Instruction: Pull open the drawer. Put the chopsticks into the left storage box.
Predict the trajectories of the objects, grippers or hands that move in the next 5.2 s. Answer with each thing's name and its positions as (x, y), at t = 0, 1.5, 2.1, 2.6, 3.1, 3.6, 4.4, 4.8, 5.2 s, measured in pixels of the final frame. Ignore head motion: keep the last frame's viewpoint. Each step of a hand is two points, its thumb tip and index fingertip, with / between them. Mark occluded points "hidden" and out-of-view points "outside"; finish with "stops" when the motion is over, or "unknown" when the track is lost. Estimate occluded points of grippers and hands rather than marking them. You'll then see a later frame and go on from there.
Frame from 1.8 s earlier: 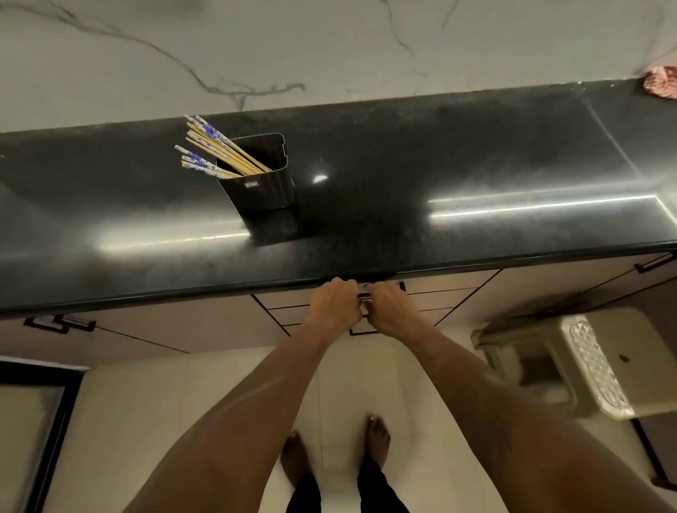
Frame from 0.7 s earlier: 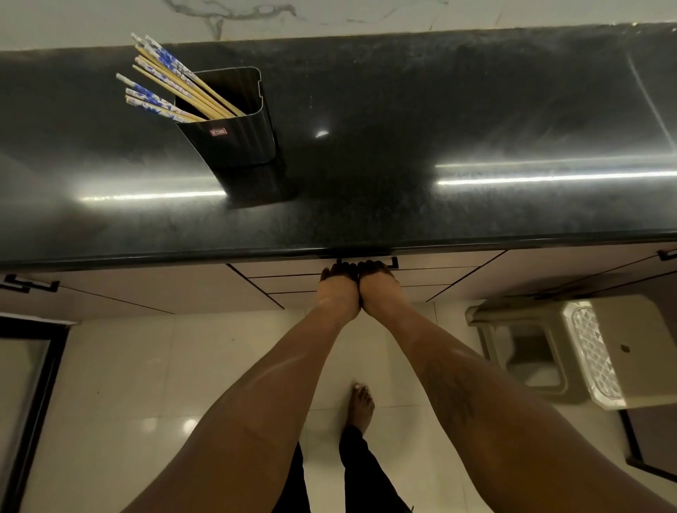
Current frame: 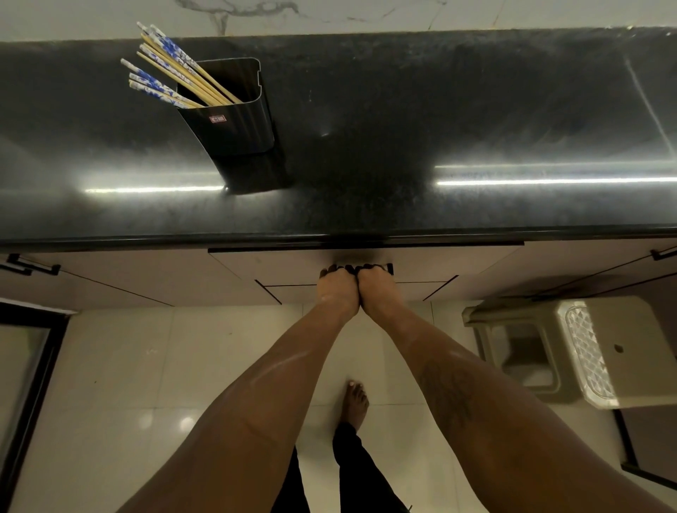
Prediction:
kitchen drawer with black handle: (363, 264) (363, 304) (364, 327) (366, 333) (358, 330) stops
black chopstick holder: (228, 109) (228, 109) (228, 109) (228, 109) (228, 109) (228, 109) (227, 106) (238, 112) (279, 137)
left hand: (348, 289)/(350, 276) (325, 363)/(323, 359) (333, 412)/(329, 415) (336, 431)/(337, 434) (311, 353)/(306, 328) (236, 201)/(237, 209) (213, 115)/(211, 113) (222, 117)/(224, 118) (271, 144)/(272, 142)
right hand: (359, 287)/(357, 276) (358, 366)/(362, 369) (353, 417)/(356, 421) (353, 436)/(366, 453) (330, 350)/(327, 352) (265, 203)/(265, 200) (241, 112)/(235, 85) (258, 110)/(255, 108) (307, 137)/(306, 141)

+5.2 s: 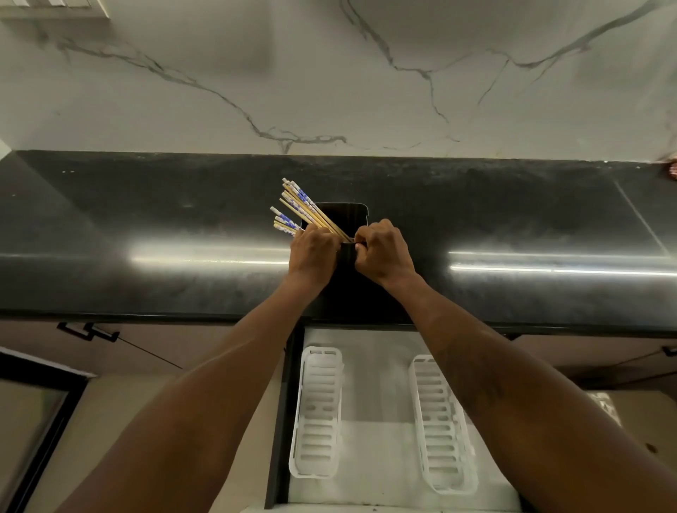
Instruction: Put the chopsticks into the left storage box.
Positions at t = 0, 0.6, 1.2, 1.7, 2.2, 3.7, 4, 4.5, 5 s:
black chopstick holder: (337, 241) (357, 261) (358, 255) stops
bunch of blue-patterned wooden chopsticks: hidden hidden hidden hidden (339, 218) (293, 208) (293, 208) (316, 205) (300, 205)
left hand: (334, 248)/(334, 246) (347, 264)/(342, 259) (321, 217)/(321, 221) (317, 218)/(320, 223) (314, 213)/(318, 214) (288, 187)/(293, 183) (291, 188)/(295, 185) (308, 190)/(320, 187) (296, 188)/(299, 184)
right hand: (364, 246)/(363, 248) (372, 249)/(370, 253) (330, 209)/(332, 204) (330, 213)/(331, 222) (333, 208)/(334, 211) (328, 228)/(334, 224) (334, 222)/(335, 219) (316, 178)/(315, 170) (333, 184)/(330, 184)

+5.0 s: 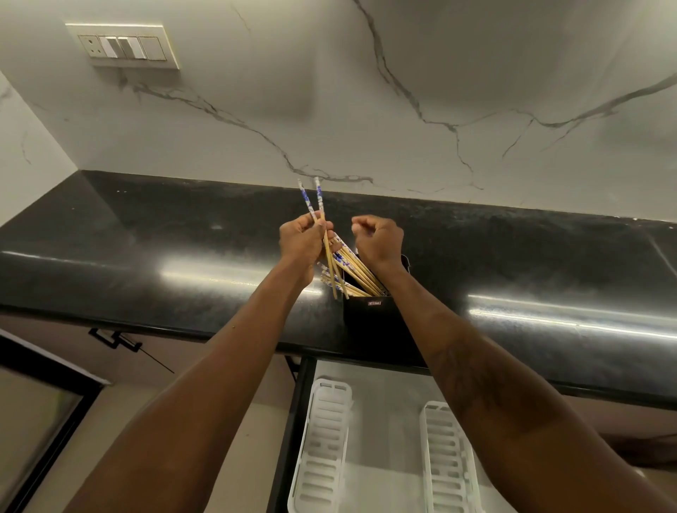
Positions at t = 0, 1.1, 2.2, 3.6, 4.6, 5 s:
bunch of blue-patterned wooden chopsticks: (326, 240) (320, 251) (333, 250) (348, 254) (340, 268) (339, 272)
left hand: (324, 224)/(327, 221) (317, 234)/(320, 230) (332, 235)/(335, 229) (345, 238)/(347, 237) (336, 253)/(343, 253) (335, 256)/(344, 257)
right hand: (358, 223)/(356, 223) (348, 259)/(343, 260) (366, 256)/(368, 249) (347, 215)/(348, 220) (358, 223)/(358, 219) (364, 232)/(362, 227)

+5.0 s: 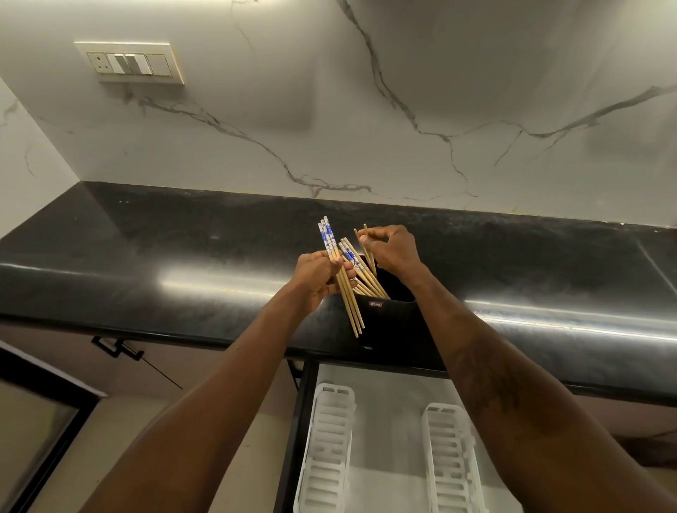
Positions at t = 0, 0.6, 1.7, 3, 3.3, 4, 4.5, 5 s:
bunch of blue-patterned wooden chopsticks: (342, 276) (347, 253) (349, 266) (334, 378) (323, 421) (321, 450) (316, 455) (314, 457)
left hand: (338, 261)/(346, 262) (345, 240)/(350, 237) (351, 249)/(356, 250) (341, 362)/(350, 358) (330, 409)/(336, 405) (327, 429)/(314, 431) (305, 420)/(305, 422) (301, 427)/(305, 423)
right hand: (365, 237)/(363, 233) (347, 230)/(344, 249) (362, 240)/(364, 236) (337, 313)/(336, 305) (329, 387)/(326, 385) (320, 415)/(324, 412) (314, 425)/(321, 420) (314, 427)/(320, 424)

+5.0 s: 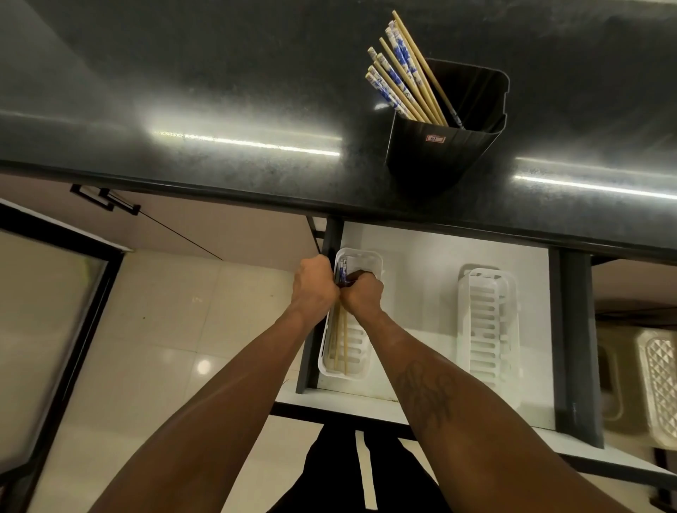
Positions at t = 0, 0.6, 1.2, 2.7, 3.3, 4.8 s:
left hand: (326, 288)/(330, 285) (329, 286)/(332, 283) (328, 284)/(331, 281) (330, 282)/(331, 280) (329, 283)/(331, 280) (338, 308)/(335, 310)
right hand: (341, 288)/(346, 286) (351, 279)/(351, 280) (353, 278)/(348, 279) (346, 282)/(345, 272) (346, 277)/(347, 271) (352, 290)/(349, 294)

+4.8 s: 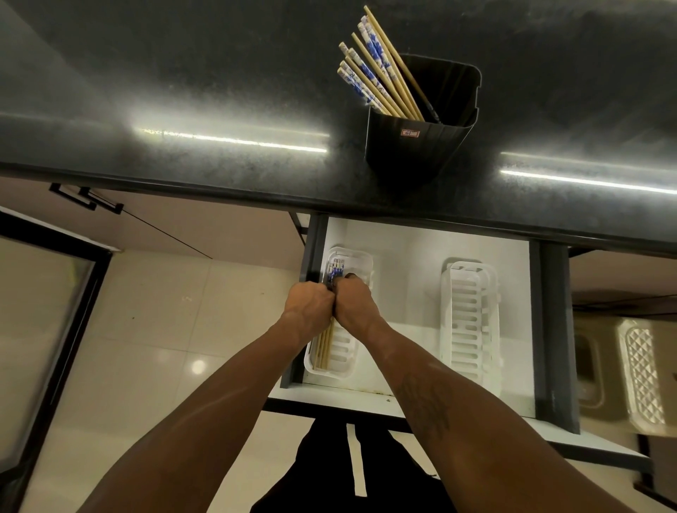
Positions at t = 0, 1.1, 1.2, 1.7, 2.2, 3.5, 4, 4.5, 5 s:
bunch of blue-patterned wooden chopsticks: (329, 315) (334, 318) (333, 318) (331, 319) (331, 329) stops
single blue-patterned wooden chopstick: hidden hidden hidden hidden hidden hidden (386, 108) (377, 99) (283, 86)
left hand: (322, 303)/(319, 305) (326, 312)/(328, 306) (326, 312)/(328, 304) (326, 313)/(329, 301) (334, 278)/(335, 277) (367, 82)/(352, 108) (372, 76)/(359, 96) (334, 45)/(342, 57) outside
right hand: (336, 285)/(333, 289) (343, 294)/(338, 298) (342, 295)/(339, 299) (336, 301)/(337, 303) (341, 269)/(344, 270) (367, 88)/(378, 73) (374, 83)/(377, 71) (370, 87)/(367, 79) (365, 91)/(372, 87)

